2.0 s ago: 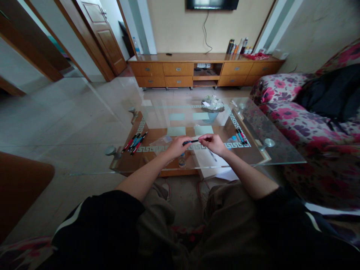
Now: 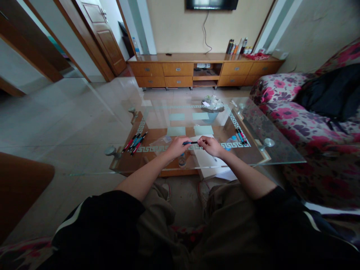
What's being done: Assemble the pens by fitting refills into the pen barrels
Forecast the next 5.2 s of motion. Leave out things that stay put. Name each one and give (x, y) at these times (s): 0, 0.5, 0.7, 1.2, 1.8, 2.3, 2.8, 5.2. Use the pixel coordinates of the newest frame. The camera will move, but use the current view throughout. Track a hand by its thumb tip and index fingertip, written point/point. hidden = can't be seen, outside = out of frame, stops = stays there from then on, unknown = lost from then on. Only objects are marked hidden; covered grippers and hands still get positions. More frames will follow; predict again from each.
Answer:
blue pen with black grip: (191, 143) (191, 143) (193, 141) (191, 141) (190, 138) (190, 137) (192, 138) (245, 137)
right hand: (198, 141)/(200, 147) (198, 140)/(199, 148) (199, 137)/(201, 145) (200, 138)/(201, 146) (206, 130)/(201, 143) (200, 136)/(198, 144) (198, 138)/(197, 146) (251, 139)/(248, 138)

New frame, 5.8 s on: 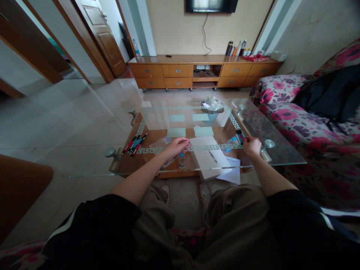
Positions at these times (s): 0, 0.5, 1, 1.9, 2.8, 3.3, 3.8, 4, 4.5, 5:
red pen barrel: (129, 146) (129, 146) (129, 146) hidden (188, 140) (189, 142) (195, 138) (194, 138) (192, 140) (193, 141)
left hand: (190, 142)/(190, 142) (188, 141)/(188, 140) (171, 137)/(172, 135) (134, 142)/(131, 142) (187, 143)/(188, 143) (189, 145)/(191, 143) (184, 142)/(185, 138) (184, 141)/(185, 139) (184, 142)/(186, 139) (185, 144)/(184, 142)
right hand: (245, 139)/(245, 139) (243, 138)/(245, 138) (241, 139)/(246, 138) (237, 136)/(241, 133) (205, 133)/(202, 136) (199, 138)/(199, 146) (206, 133)/(208, 144) (205, 133)/(207, 145) (201, 137)/(202, 148) (202, 138)/(202, 147)

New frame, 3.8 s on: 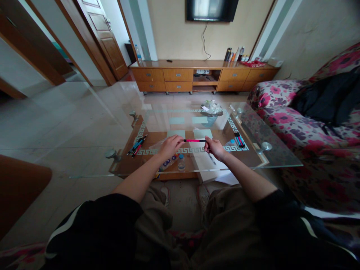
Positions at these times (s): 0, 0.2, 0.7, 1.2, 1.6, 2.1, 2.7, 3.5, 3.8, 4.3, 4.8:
red pen barrel: (194, 140) (194, 140) (191, 142) (193, 143) (190, 145) (190, 146) (189, 146) stops
left hand: (184, 144)/(185, 140) (184, 143)/(185, 141) (184, 144)/(186, 142) (185, 146)/(184, 144) (188, 148)/(189, 146) (189, 148)/(191, 147) (187, 149)/(193, 146) (189, 148)/(190, 147) (189, 148)/(190, 147) (189, 147)/(189, 147) (188, 146)/(192, 144)
right hand: (205, 135)/(207, 146) (204, 135)/(206, 147) (201, 139)/(201, 150) (201, 140)/(201, 149) (197, 142)/(196, 152) (197, 145)/(197, 152) (196, 142)/(197, 152) (196, 143)/(197, 150) (195, 145)/(196, 145) (196, 147)/(196, 144) (198, 142)/(198, 141)

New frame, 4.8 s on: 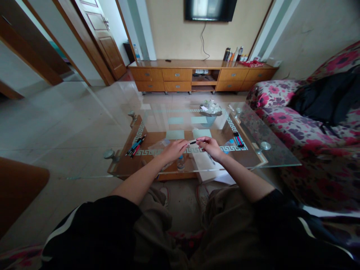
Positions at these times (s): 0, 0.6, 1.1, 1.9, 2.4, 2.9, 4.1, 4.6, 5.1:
red pen barrel: (186, 145) (183, 146) (181, 145) (184, 147) (183, 146) (186, 148) (183, 152) (181, 150) (179, 148)
black pen grip section: (193, 142) (199, 138) (200, 141) hidden hidden hidden hidden hidden hidden
thin pen refill: hidden (191, 141) (189, 140) (193, 141) (192, 140) (194, 143) (205, 145) stops
right hand: (197, 142)/(197, 141) (203, 136)/(203, 136) (203, 137)/(201, 137) (196, 142)/(197, 143) (194, 143)/(195, 142) (193, 143)/(196, 144) (206, 145)/(208, 144) (207, 139)/(208, 143) (208, 137)/(207, 141)

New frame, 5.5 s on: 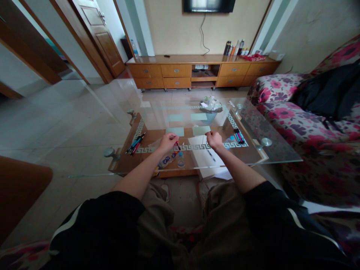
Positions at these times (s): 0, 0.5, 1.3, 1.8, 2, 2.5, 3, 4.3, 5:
red pen barrel: (177, 143) (175, 150) (183, 142) (183, 141) (183, 141) (184, 149) (181, 143) (183, 149) hidden
black pen grip section: hidden (195, 137) (190, 138) (189, 137) (189, 137) (190, 138) (188, 140) (190, 139) (191, 141)
left hand: (180, 137)/(178, 138) (181, 142)/(180, 143) (190, 142)/(192, 140) (190, 139)/(192, 141) (190, 139)/(189, 144) (189, 138)/(190, 145) (190, 142)/(191, 142) (189, 139)/(190, 142) (194, 145)/(195, 141)
right hand: (209, 133)/(206, 136) (197, 133)/(198, 133) (192, 134)/(194, 141) (192, 133)/(194, 139) (191, 134)/(194, 139) (192, 138)/(192, 137) (192, 140)/(194, 143) (196, 137)/(198, 135) (198, 143)/(198, 142)

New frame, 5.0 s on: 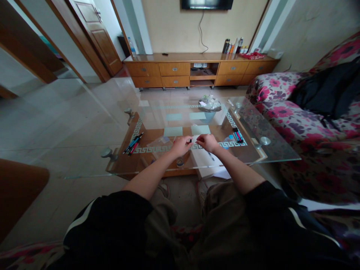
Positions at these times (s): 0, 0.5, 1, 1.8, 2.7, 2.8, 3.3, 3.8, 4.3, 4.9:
red pen barrel: hidden hidden (173, 148) (174, 139) (170, 131) (170, 131) (171, 132) (171, 132) (170, 132) (179, 139)
thin pen refill: hidden hidden (181, 144) (181, 144) (181, 144) (181, 144) (180, 143) (179, 141) (178, 140) (194, 135)
left hand: (193, 144)/(194, 140) (195, 144)/(193, 144) (175, 141)/(177, 141) (176, 149)/(176, 135) (173, 136)/(171, 127) (173, 136)/(171, 127) (173, 137)/(172, 128) (173, 136)/(172, 128) (174, 137)/(172, 128) (181, 142)/(181, 143)
right hand: (197, 142)/(197, 142) (198, 141)/(198, 140) (211, 137)/(209, 137) (207, 138)/(206, 137) (202, 138)/(201, 138) (199, 139)/(197, 139) (183, 144)/(180, 144) (181, 145)/(181, 145) (181, 144)/(178, 144) (190, 136)/(191, 133)

